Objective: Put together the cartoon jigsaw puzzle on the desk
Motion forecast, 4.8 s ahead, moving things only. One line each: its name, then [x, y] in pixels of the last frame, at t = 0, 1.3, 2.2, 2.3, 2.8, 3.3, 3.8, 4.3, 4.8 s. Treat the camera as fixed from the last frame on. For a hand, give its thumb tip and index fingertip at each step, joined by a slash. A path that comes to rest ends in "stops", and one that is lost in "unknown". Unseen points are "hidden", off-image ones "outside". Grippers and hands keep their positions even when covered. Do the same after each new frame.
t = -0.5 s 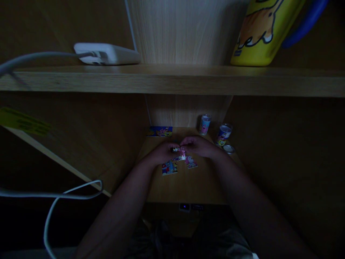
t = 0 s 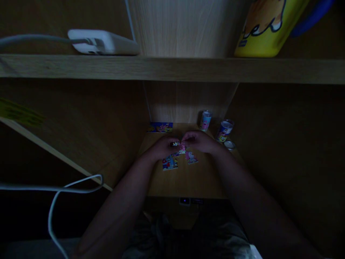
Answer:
small pink jigsaw piece: [176, 144] [180, 145] [176, 137] [178, 138] stops
multicoloured jigsaw piece: hidden hidden hidden [192, 136] [184, 140] stops
left hand: [184, 148]/[182, 150] [185, 149]/[184, 149] [181, 139]/[179, 142] stops
right hand: [182, 145]/[183, 145] [184, 145]/[185, 144] [199, 137]/[200, 137] [193, 135]/[194, 137] [183, 145]/[183, 144] [182, 141]/[183, 139] [182, 144]/[184, 141] [182, 142]/[187, 143] [181, 144]/[187, 144]

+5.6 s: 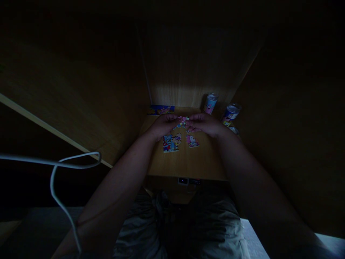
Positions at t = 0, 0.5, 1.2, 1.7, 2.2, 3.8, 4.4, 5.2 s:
small pink jigsaw piece: [181, 118] [182, 121] [179, 127] hidden hidden hidden hidden hidden
multicoloured jigsaw piece: [187, 119] [185, 119] [187, 116] [184, 122] [185, 119] [197, 120] hidden hidden
left hand: [185, 119]/[181, 124] [188, 125]/[183, 128] [181, 127]/[176, 130] [184, 122]/[181, 126] [182, 119]/[180, 123] [168, 125]/[165, 122] [165, 123]/[161, 123] [181, 132]/[177, 134]
right hand: [185, 123]/[187, 125] [185, 121]/[186, 122] [187, 118]/[189, 121] [184, 124]/[185, 123] [184, 124]/[186, 122] [198, 122]/[197, 122] [193, 123]/[193, 123] [186, 123]/[188, 124]

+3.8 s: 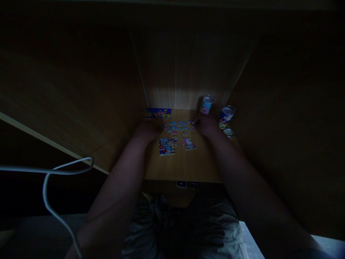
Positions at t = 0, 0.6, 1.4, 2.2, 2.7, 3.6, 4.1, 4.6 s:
left hand: [165, 128]/[162, 126] [162, 126]/[158, 127] [178, 135]/[174, 137] [169, 131]/[167, 134] unknown
right hand: [194, 124]/[194, 125] [190, 125]/[190, 126] [182, 126]/[184, 127] [175, 147]/[174, 143] [176, 139]/[178, 138] [188, 128]/[186, 129] [194, 125]/[191, 125] [190, 124]/[185, 122]

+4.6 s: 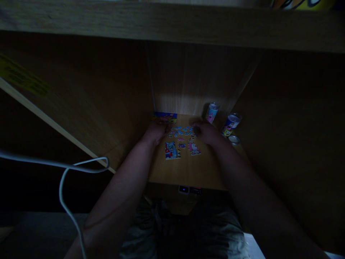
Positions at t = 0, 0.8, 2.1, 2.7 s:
left hand: [169, 126]/[169, 120] [173, 126]/[171, 121] [161, 126]/[163, 125] [165, 131]/[167, 130]
right hand: [196, 129]/[191, 127] [197, 125]/[195, 125] [191, 133]/[189, 134] [191, 133]/[190, 133]

